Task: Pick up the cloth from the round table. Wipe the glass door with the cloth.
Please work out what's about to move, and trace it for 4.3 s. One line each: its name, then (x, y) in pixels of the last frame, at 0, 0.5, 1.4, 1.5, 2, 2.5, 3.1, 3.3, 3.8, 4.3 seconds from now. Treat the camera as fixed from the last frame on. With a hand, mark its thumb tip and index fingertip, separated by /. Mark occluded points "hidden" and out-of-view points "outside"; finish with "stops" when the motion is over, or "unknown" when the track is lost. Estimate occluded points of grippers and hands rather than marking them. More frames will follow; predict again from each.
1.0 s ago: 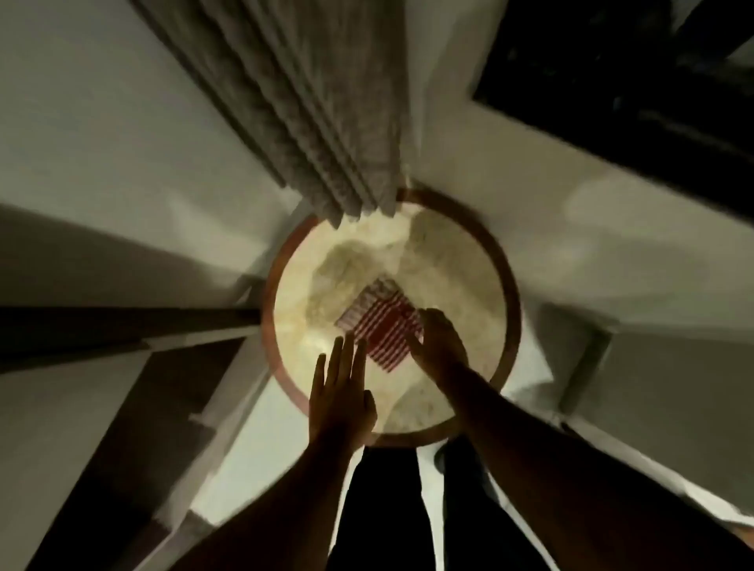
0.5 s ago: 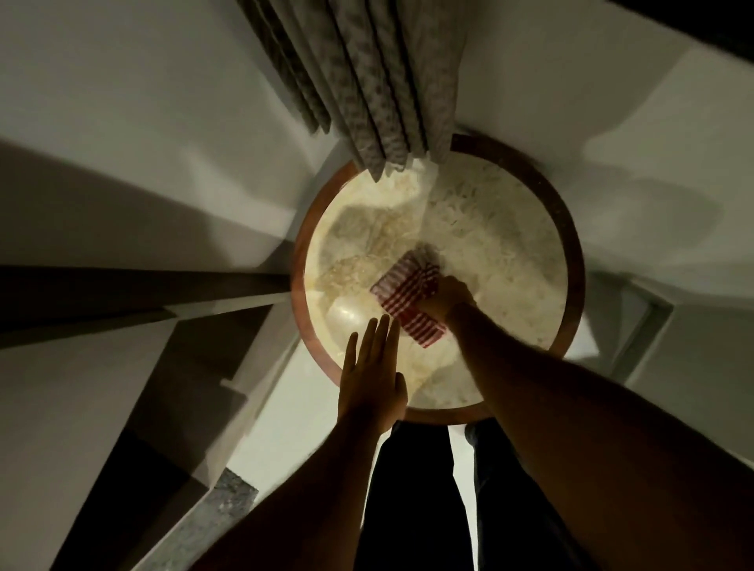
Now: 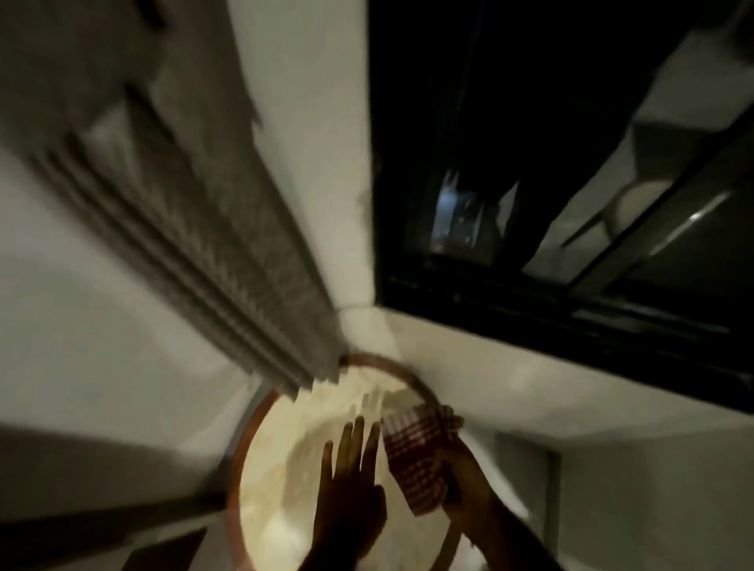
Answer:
red and white checked cloth: (418, 456) hidden hidden hidden hidden hidden hidden outside hidden hidden
left hand: (386, 480)/(368, 411) outside unknown
right hand: (419, 445)/(412, 423) outside unknown

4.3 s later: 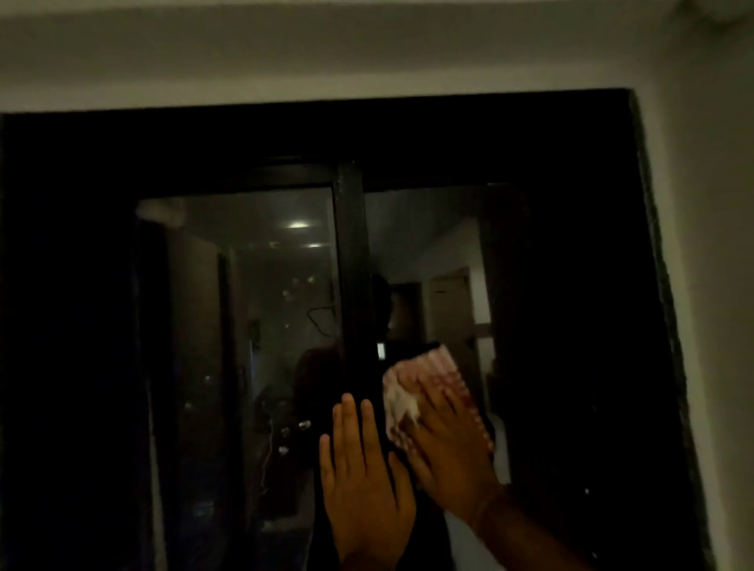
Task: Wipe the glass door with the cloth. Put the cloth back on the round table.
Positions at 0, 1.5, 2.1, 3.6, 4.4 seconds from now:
red and white checked cloth: (434, 400) (294, 288) (205, 468) outside hidden
left hand: (391, 455)/(361, 401) (96, 448)/(82, 381) (88, 452)/(63, 384) (89, 471)/(87, 395) unknown
right hand: (400, 433)/(393, 389) (255, 313)/(266, 252) (191, 528)/(146, 478) outside unknown

